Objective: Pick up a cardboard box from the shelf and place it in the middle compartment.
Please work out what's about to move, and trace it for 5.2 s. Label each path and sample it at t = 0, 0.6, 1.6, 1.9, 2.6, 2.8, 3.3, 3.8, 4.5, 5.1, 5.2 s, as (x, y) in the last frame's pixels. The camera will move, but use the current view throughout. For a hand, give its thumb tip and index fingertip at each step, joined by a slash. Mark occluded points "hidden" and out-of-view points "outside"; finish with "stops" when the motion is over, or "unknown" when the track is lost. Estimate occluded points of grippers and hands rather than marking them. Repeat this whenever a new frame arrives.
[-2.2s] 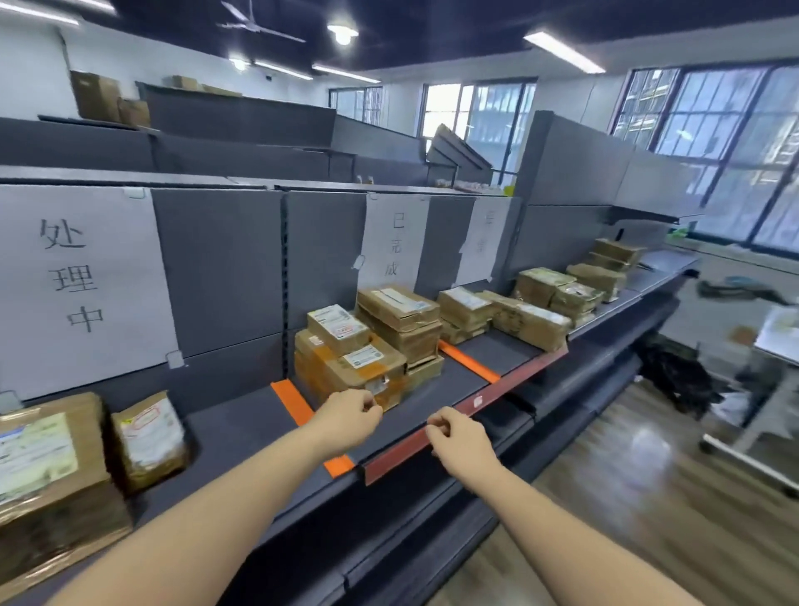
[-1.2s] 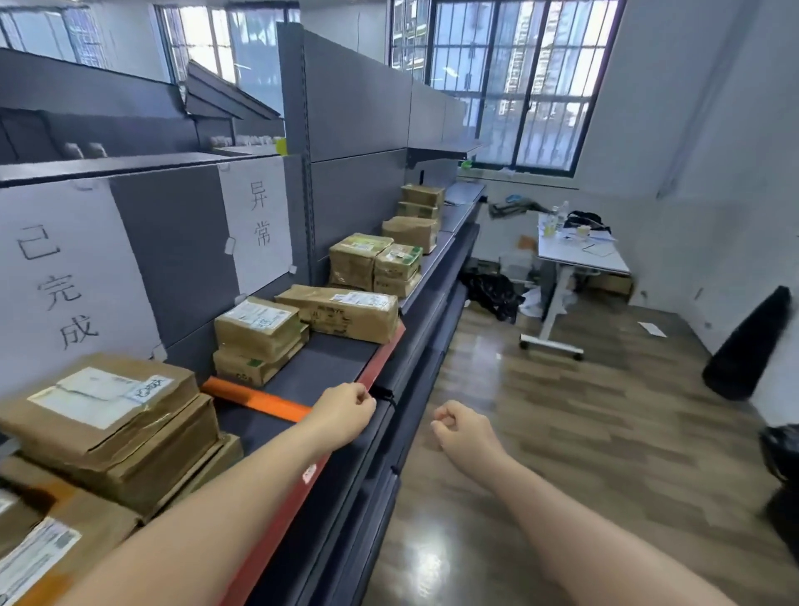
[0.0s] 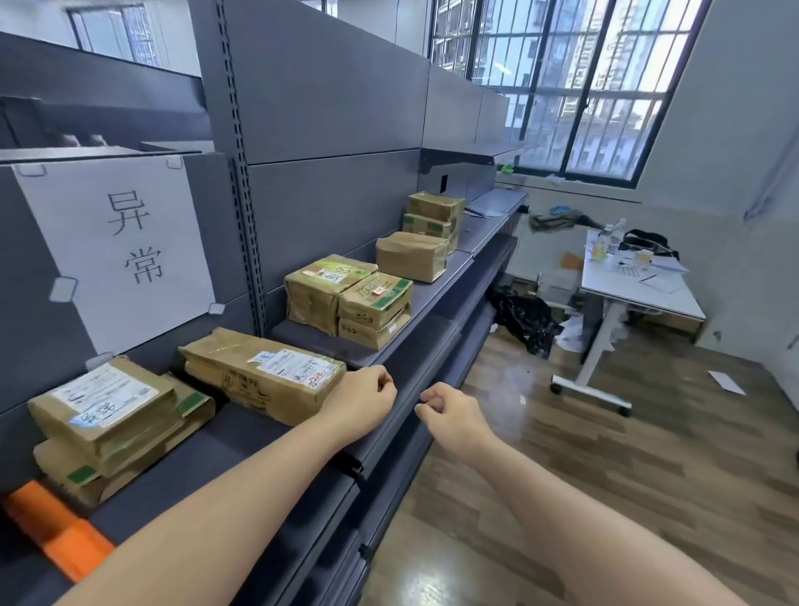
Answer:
left hand: (389, 381)/(395, 390) (389, 306)/(394, 314) (447, 263)/(450, 270) (449, 256)/(450, 262) (417, 238)/(416, 242) (417, 240)/(404, 243) (419, 246)/(395, 245) (419, 246)/(395, 245) (406, 231)/(393, 245) stops
right hand: (420, 403)/(420, 395) (422, 319)/(423, 319) (472, 269)/(469, 269) (468, 262)/(465, 263) (439, 236)/(437, 236) (429, 236)/(429, 239) (432, 250)/(423, 243) (440, 237)/(435, 234) (433, 229)/(420, 227) (425, 234)/(429, 243) (426, 232)/(432, 240)

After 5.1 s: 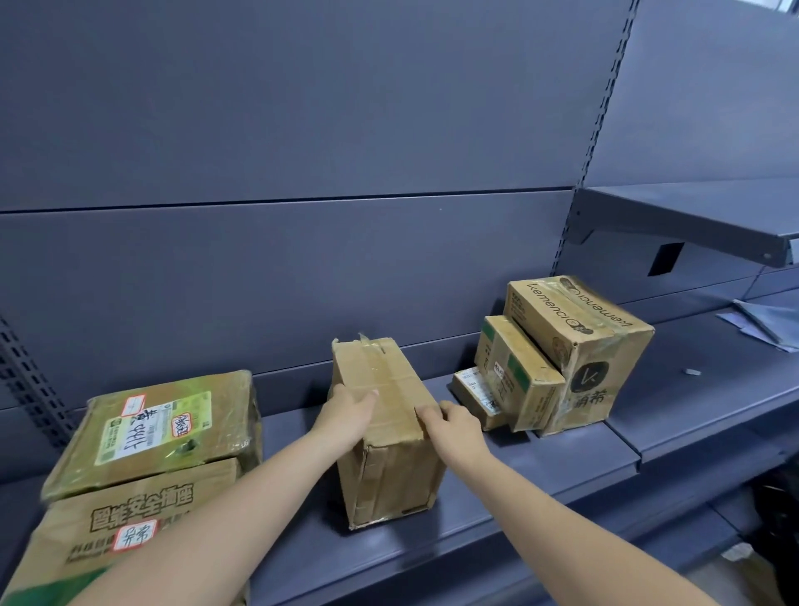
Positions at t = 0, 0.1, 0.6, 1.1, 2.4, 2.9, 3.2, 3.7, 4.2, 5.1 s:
plain brown cardboard box with white shipping label: (387, 431) (390, 425) (396, 423) (389, 428) (399, 448) (408, 450) (401, 450) (375, 448) (381, 462) (382, 457)
left hand: (371, 387)/(346, 389) (377, 388)/(348, 390) (378, 389)/(346, 391) (385, 387)/(355, 408) (379, 418)/(364, 416) (361, 419)/(342, 431) (358, 448)/(345, 470) (337, 410)/(312, 403) (357, 406)/(342, 394) (411, 479)/(338, 455)
right hand: (422, 405)/(426, 429) (426, 400)/(435, 425) (406, 409)/(418, 421) (395, 424)/(394, 411) (427, 455)/(447, 448) (451, 385)/(465, 380) (434, 390)/(446, 374) (423, 428)/(444, 407) (431, 461)/(473, 416) (421, 420)/(442, 438)

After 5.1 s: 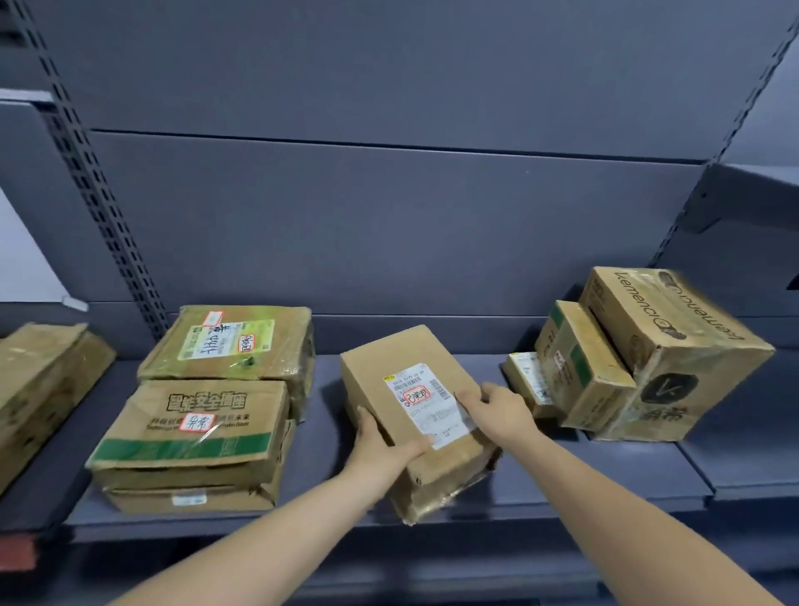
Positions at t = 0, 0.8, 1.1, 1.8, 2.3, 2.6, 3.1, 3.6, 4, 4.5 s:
plain brown cardboard box with white shipping label: (418, 416) (417, 398) (421, 398) (387, 471) outside outside outside outside outside outside
left hand: (439, 441)/(376, 403) (413, 445)/(368, 384) (424, 449)/(386, 389) (374, 545)/(347, 459) outside/(279, 570) outside outside outside unknown
right hand: (463, 390)/(481, 412) (450, 423)/(463, 409) (455, 426)/(470, 402) (426, 524)/(454, 475) outside outside outside outside unknown

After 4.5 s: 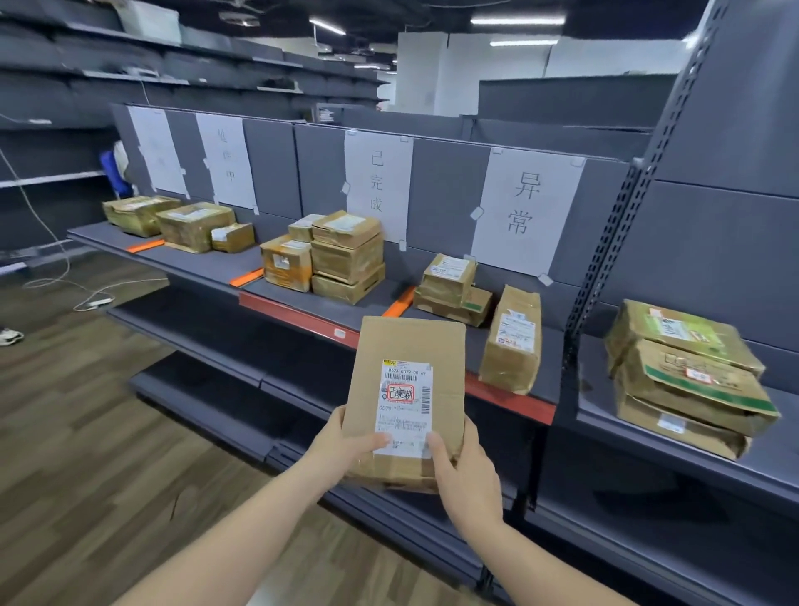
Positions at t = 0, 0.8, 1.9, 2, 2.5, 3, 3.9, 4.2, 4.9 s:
plain brown cardboard box with white shipping label: (406, 400) (372, 342) (362, 263) (360, 247) (360, 208) (367, 212) (374, 223) stops
left hand: (389, 440)/(364, 412) (342, 344)/(327, 332) (281, 225)/(295, 233) (278, 208)/(295, 219) (290, 168)/(299, 180) (301, 168)/(312, 186) (309, 181)/(317, 198) (309, 171)/(307, 170) (353, 212)/(369, 206)
right hand: (433, 433)/(457, 406) (374, 340)/(393, 329) (325, 252)/(346, 255) (327, 229)/(348, 235) (339, 182)/(343, 195) (341, 177)/(344, 188) (346, 193)/(362, 200) (347, 189)/(368, 193) (372, 227)/(397, 225)

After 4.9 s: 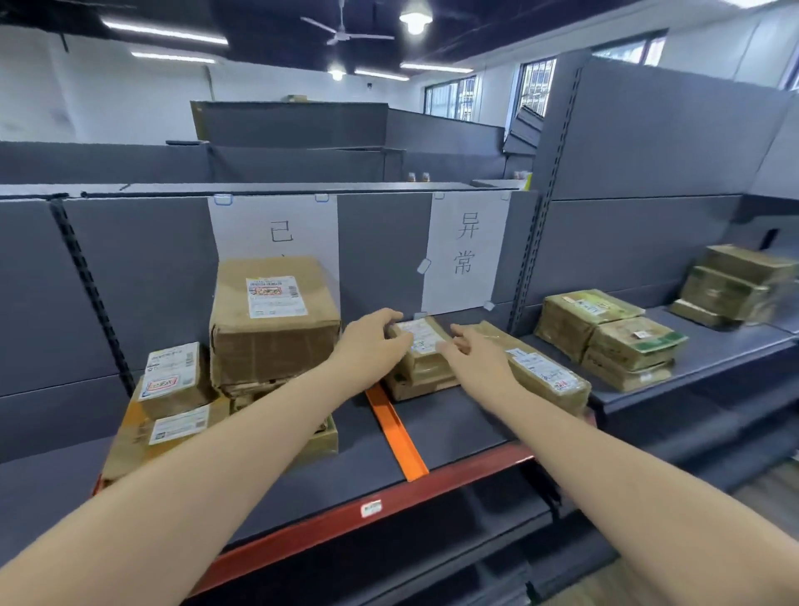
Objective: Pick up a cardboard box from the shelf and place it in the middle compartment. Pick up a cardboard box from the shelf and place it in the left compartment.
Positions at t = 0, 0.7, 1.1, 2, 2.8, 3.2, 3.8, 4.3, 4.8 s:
left hand: (406, 332)/(403, 312) (614, 355)/(606, 348) (708, 360)/(691, 353) (741, 322)/(728, 320) (779, 305)/(760, 302) (763, 305)/(745, 302) (727, 280)/(714, 278) (706, 272)/(692, 266) (704, 278)/(693, 268)
right hand: (438, 340)/(448, 323) (653, 375)/(654, 353) (740, 373)/(735, 352) (783, 338)/(786, 324) outside (793, 313)/(793, 305) (766, 298)/(774, 294) (743, 302)/(759, 304) (739, 302)/(755, 305)

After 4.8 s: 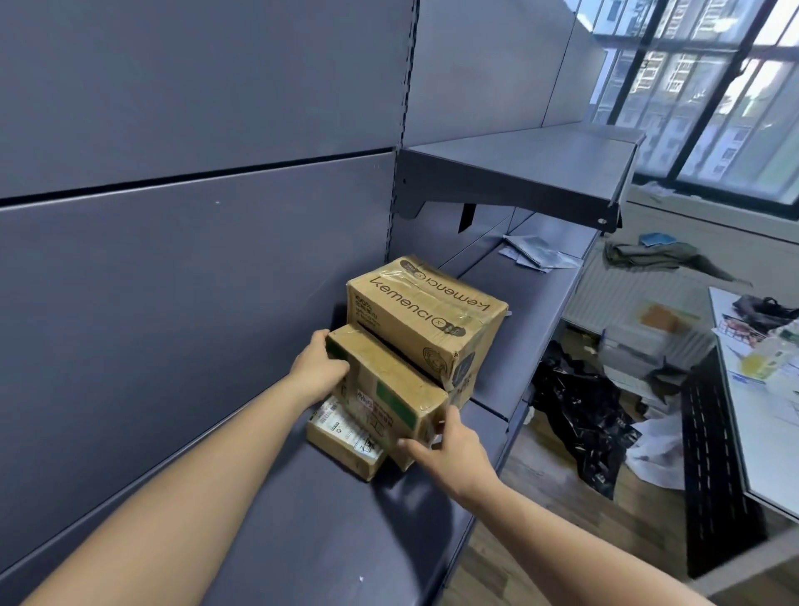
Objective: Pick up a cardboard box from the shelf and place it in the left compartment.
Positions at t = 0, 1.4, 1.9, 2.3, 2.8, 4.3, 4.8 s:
flat cardboard box with green stripe and red-edged sticker: (386, 395) (394, 477) (383, 545) outside outside hidden hidden
left hand: (342, 364)/(329, 330) (355, 534)/(300, 460) outside/(250, 591) outside outside unknown
right hand: (398, 438)/(432, 421) (470, 453)/(456, 431) (468, 501)/(448, 471) (440, 578)/(425, 532) outside unknown

